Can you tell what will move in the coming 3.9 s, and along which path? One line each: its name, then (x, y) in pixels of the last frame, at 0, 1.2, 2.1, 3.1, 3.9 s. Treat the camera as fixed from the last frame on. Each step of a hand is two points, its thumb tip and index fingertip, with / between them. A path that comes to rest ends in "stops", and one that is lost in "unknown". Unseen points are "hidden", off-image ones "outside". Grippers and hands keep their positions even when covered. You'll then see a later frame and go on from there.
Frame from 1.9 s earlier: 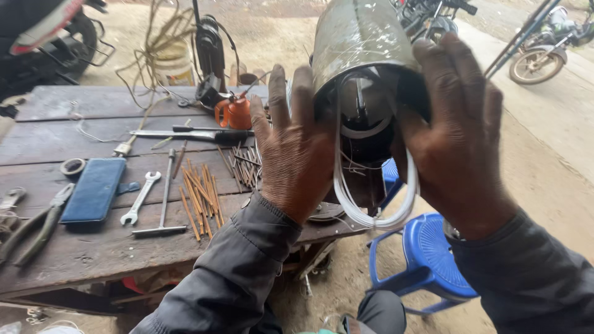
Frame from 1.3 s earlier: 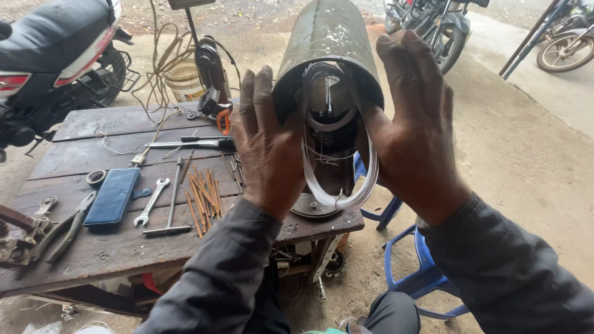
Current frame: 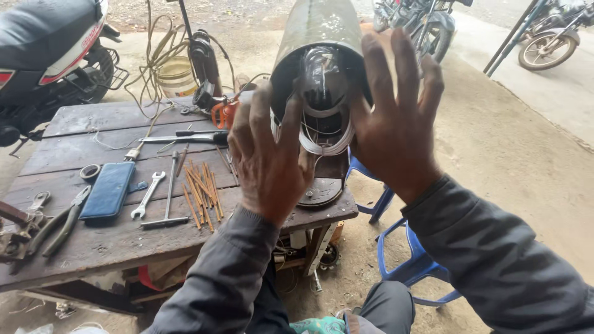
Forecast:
white wire coil: (326, 135) (326, 124) (325, 117) (326, 118) (322, 114)
left hand: (293, 133)/(294, 87) (295, 132)/(294, 130) (305, 146)/(307, 107) (304, 146)/(303, 114) (315, 136)/(310, 100)
right hand: (349, 97)/(361, 83) (352, 126)/(346, 114) (352, 138)/(341, 123) (347, 144)/(335, 125) (346, 133)/(339, 110)

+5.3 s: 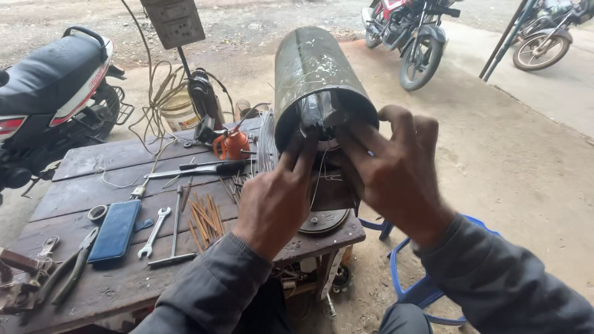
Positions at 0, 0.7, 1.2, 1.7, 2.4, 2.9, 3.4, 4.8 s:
grey-green cylindrical motor housing on swivel stand: (321, 85) (337, 91) (328, 91) (339, 87) (314, 82) (318, 77) (320, 82) (338, 112)
white wire coil: (321, 135) (347, 129) (350, 127) (350, 127) (350, 127) (324, 118) (320, 131) hidden
left hand: (314, 174)/(313, 128) (334, 173)/(337, 146) (316, 213)/(312, 200) (220, 150)/(207, 134) (336, 218)/(335, 196) (307, 130)/(312, 120) (300, 155)/(302, 147) (125, 244)/(104, 242)
right hand: (345, 153)/(343, 127) (380, 140)/(375, 125) (353, 211)/(391, 176) (455, 124)/(479, 116) (341, 150)/(347, 124) (333, 144)/(340, 133) (323, 162)/(316, 140) (411, 229)/(415, 222)

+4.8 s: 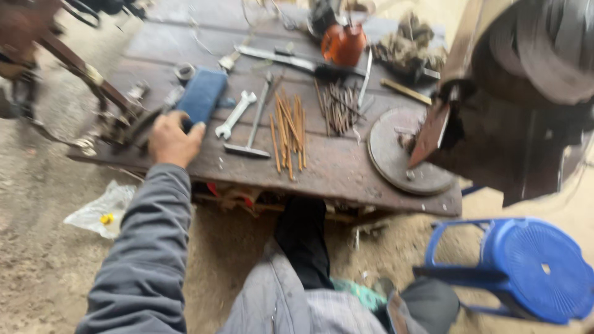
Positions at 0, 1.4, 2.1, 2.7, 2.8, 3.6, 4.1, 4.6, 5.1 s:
left hand: (206, 116)/(187, 106) (225, 145)/(227, 126) (222, 146)/(226, 128) (222, 148)/(228, 136) (222, 147)/(228, 135) (223, 145)/(227, 136) (220, 144)/(223, 135) (223, 149)/(228, 140) (224, 139)/(224, 137)
right hand: (544, 243)/(555, 239) (433, 266)/(431, 264) (429, 287)/(427, 284) (429, 288)/(428, 284) (436, 289)/(433, 286) (416, 278)/(415, 275) (432, 282)/(427, 276) (489, 304)/(480, 300) (479, 294)/(471, 291)

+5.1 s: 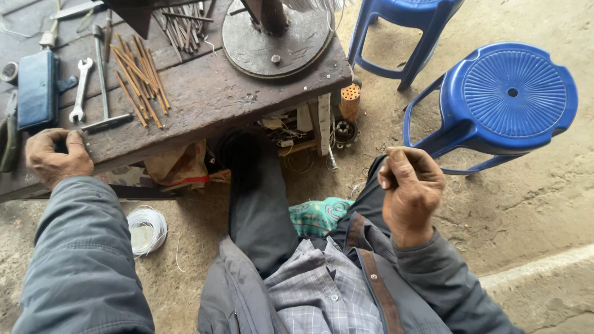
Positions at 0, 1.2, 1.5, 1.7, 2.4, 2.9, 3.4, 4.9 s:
left hand: (69, 121)/(68, 119) (73, 120)/(68, 120) (65, 119)/(55, 120) (63, 117)/(56, 120) (70, 115)/(64, 123) (81, 123)/(77, 130) (79, 121)/(74, 129) outside
right hand: (399, 151)/(392, 152) (420, 157)/(411, 157) (350, 157)/(344, 155) (282, 167)/(281, 157) (232, 142)/(249, 127) (259, 135)/(269, 127) (316, 160)/(323, 152) unknown

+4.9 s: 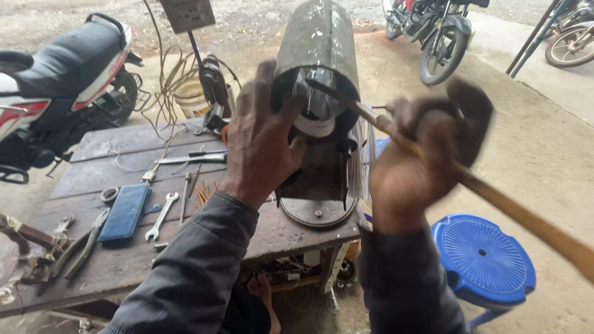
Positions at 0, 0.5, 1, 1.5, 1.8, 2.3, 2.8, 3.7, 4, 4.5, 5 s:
grey-green cylindrical motor housing on swivel stand: (317, 63) (312, 67) (307, 69) (309, 66) (307, 71) (324, 64) (330, 62) (335, 60) stops
white wire coil: (316, 121) (309, 122) (302, 124) (303, 123) (298, 128) (342, 122) (357, 117) (366, 120) hidden hidden hidden
long bamboo stick with dark tip: (450, 169) (451, 165) (445, 196) (431, 184) (391, 206) (467, 126) (448, 88) (443, 121) (436, 171) (401, 187) (454, 180)
left hand: (298, 135)/(300, 98) (300, 119)/(294, 80) (298, 114)/(291, 83) (287, 116)/(286, 85) (294, 112)/(287, 88) (341, 139)/(327, 105) (353, 140)/(345, 114) (359, 145)/(348, 120) (358, 141)/(349, 109) (352, 140)/(344, 114) (350, 139)/(342, 117)
right hand: (463, 121)/(438, 102) (486, 138)/(436, 101) (475, 176)/(436, 139) (424, 142)/(405, 119) (443, 193)/(415, 162) (519, 131)/(453, 105) (417, 25)/(386, 81) (407, 77)/(384, 111) (441, 138)/(380, 144) (328, 171)/(344, 175) (471, 175)/(414, 164)

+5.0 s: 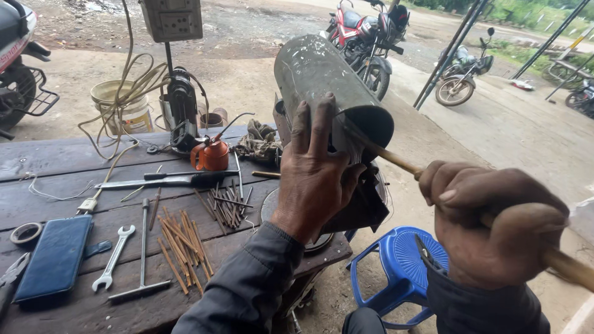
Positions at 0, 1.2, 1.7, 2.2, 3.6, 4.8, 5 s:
grey-green cylindrical motor housing on swivel stand: (331, 91) (326, 97) (324, 95) (323, 98) (324, 106) (306, 102) (318, 102)
white wire coil: hidden (328, 145) (332, 155) (328, 156) (339, 142) (350, 138) (350, 138)
long bamboo stick with dark tip: (478, 213) (214, 230) stops
left hand: (360, 169)/(353, 149) outside/(262, 324) (318, 193)/(326, 148) (312, 160)/(314, 154) (319, 150)/(335, 102) (290, 157)/(276, 107) (313, 172)/(282, 123)
right hand: (543, 219)/(460, 202) (196, 251)/(182, 234) (348, 176)/(343, 142) (345, 167)/(341, 152) (346, 168)/(345, 158) (365, 164)/(371, 159) (365, 145)/(374, 146)

